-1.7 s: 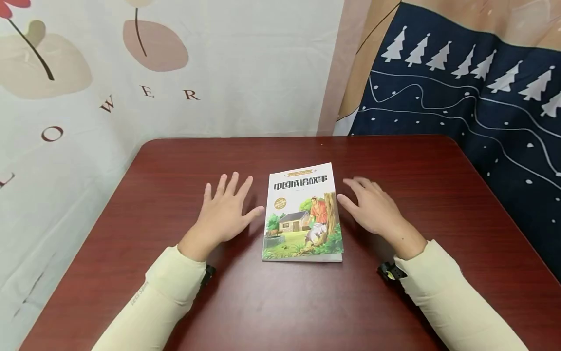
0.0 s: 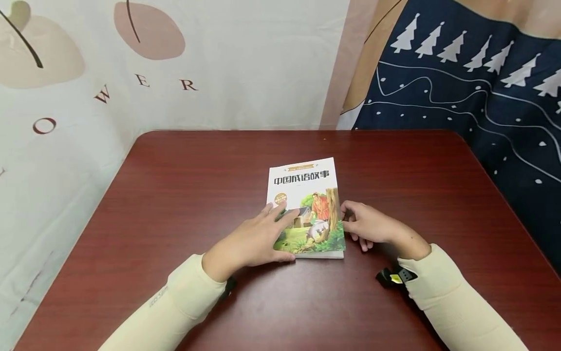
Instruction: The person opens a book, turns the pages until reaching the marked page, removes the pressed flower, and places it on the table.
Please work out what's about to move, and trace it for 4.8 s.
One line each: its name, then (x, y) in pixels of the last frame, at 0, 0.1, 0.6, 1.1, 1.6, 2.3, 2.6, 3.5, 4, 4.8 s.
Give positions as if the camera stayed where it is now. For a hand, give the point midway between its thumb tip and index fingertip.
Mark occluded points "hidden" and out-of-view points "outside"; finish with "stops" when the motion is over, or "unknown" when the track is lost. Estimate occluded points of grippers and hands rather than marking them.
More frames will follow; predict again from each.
illustrated Chinese storybook: (303, 209) (303, 209) (303, 208) (302, 207) (301, 207) (300, 209) (298, 209) (294, 207) (288, 206) (281, 207)
left hand: (290, 233) (291, 233) (292, 236) (289, 235) (285, 231) (276, 225) (269, 220) (243, 214) (238, 219) (220, 222)

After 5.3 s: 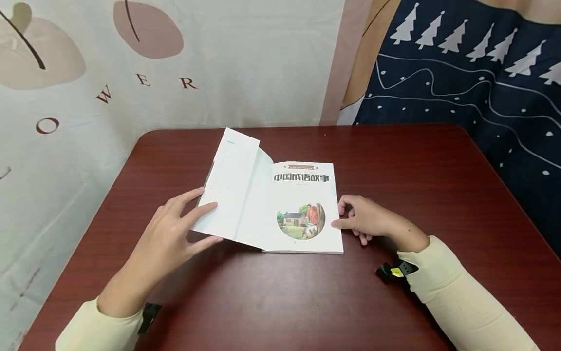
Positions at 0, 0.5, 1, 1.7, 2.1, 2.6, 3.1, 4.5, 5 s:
left hand: (208, 222) (209, 226) (212, 230) (228, 234) (250, 229) (282, 232) (290, 235) (287, 232) (289, 224)

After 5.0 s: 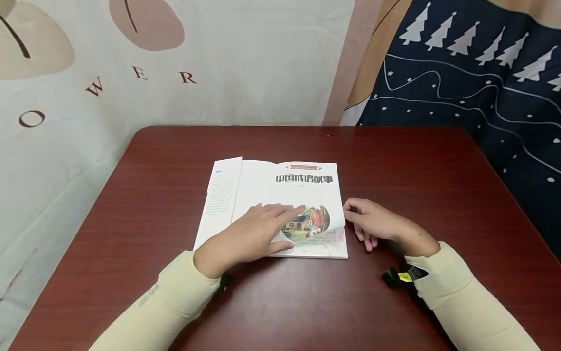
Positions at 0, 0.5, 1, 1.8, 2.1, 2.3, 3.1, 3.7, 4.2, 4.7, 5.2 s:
left hand: (292, 227) (295, 214) (290, 213) (279, 225) (279, 223) (279, 220) (276, 216) (278, 215) (279, 217) (277, 219) (272, 221)

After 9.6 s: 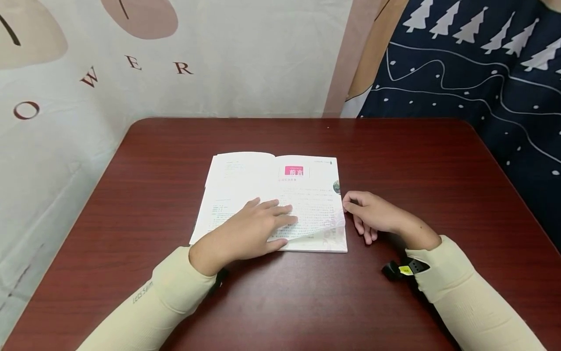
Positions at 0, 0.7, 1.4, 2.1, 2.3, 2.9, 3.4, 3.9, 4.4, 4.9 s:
left hand: (284, 232) (288, 223) (290, 215) (285, 222) (284, 223) (284, 226) (281, 225) (280, 222) (279, 219) (277, 217)

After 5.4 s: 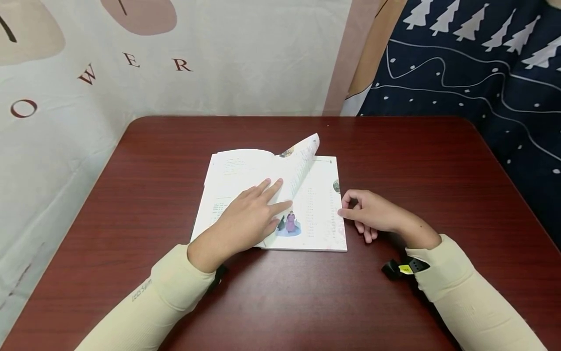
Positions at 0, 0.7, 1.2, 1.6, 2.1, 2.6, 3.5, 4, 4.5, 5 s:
left hand: (276, 212) (273, 207) (270, 206) (269, 204) (267, 202) (263, 201) stops

